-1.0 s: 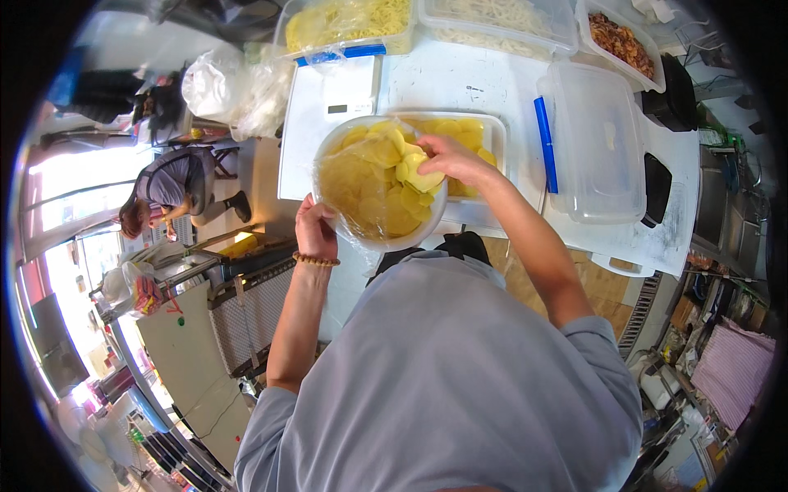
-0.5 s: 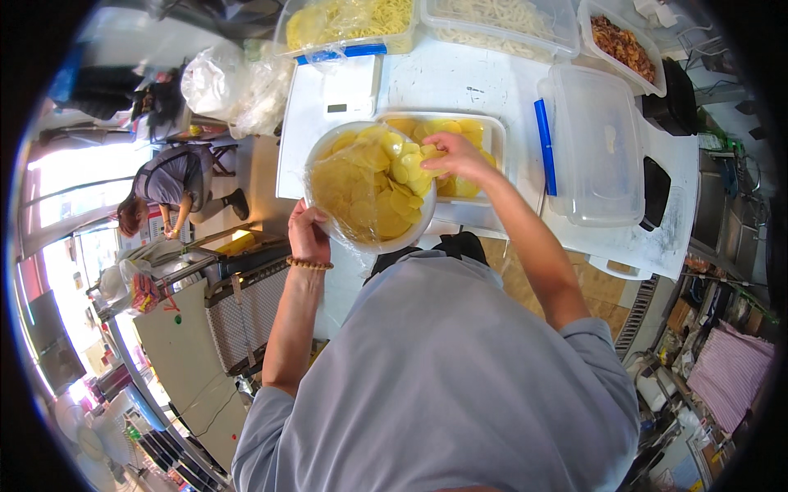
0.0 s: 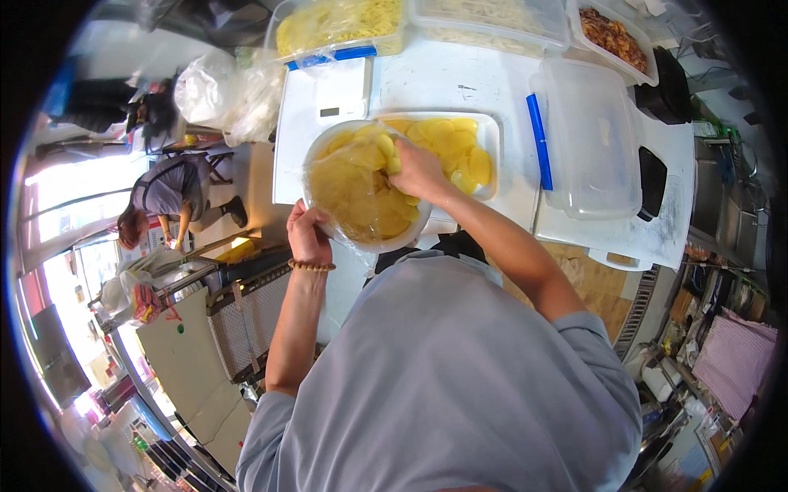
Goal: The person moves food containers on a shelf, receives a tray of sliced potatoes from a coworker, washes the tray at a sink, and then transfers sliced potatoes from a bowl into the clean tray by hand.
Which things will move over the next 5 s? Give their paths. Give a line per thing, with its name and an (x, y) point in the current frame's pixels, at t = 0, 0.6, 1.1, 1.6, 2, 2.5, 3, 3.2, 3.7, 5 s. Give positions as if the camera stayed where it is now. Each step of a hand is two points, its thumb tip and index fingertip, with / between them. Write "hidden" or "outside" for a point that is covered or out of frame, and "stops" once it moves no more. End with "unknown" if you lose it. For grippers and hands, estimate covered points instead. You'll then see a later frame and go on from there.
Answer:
white round bowl of potato slices: (367, 186) (322, 209) (312, 193) (306, 190) (307, 187) (299, 190) stops
clear plastic cling film: (348, 192) (301, 222) (295, 213) (291, 199) (283, 197) (281, 206) (284, 214) (292, 214) (309, 207) (308, 186)
handful of yellow potato slices: (392, 155) (444, 156) (424, 152) hidden hidden hidden hidden hidden hidden hidden
left hand: (321, 213)/(312, 214) (277, 253)/(277, 223) (284, 245)/(280, 219) (279, 221)/(278, 210) (269, 219)/(274, 209) (294, 237)/(282, 229) (295, 245)/(293, 244) (304, 258)/(300, 255) (335, 266)/(334, 259) (286, 230)/(286, 224)
right hand: (395, 180)/(400, 148) (455, 153)/(459, 141) (451, 146)/(461, 143) (322, 167)/(319, 153) (273, 185)/(274, 179) (281, 195)/(279, 183) (268, 201)/(275, 193) (306, 194)/(307, 190) (358, 194)/(352, 195) (332, 138)/(341, 135)

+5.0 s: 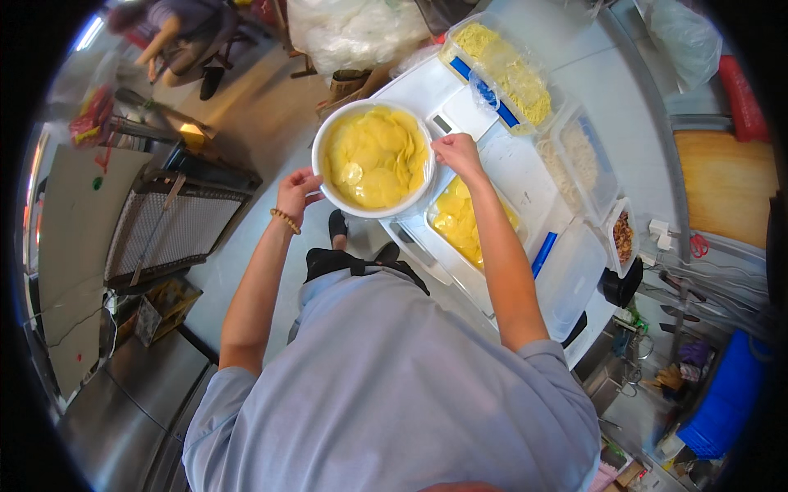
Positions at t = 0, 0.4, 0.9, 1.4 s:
right hand: (431, 146)/(435, 149) (424, 139)/(433, 140) (440, 136)/(437, 135) (435, 166)/(436, 165)

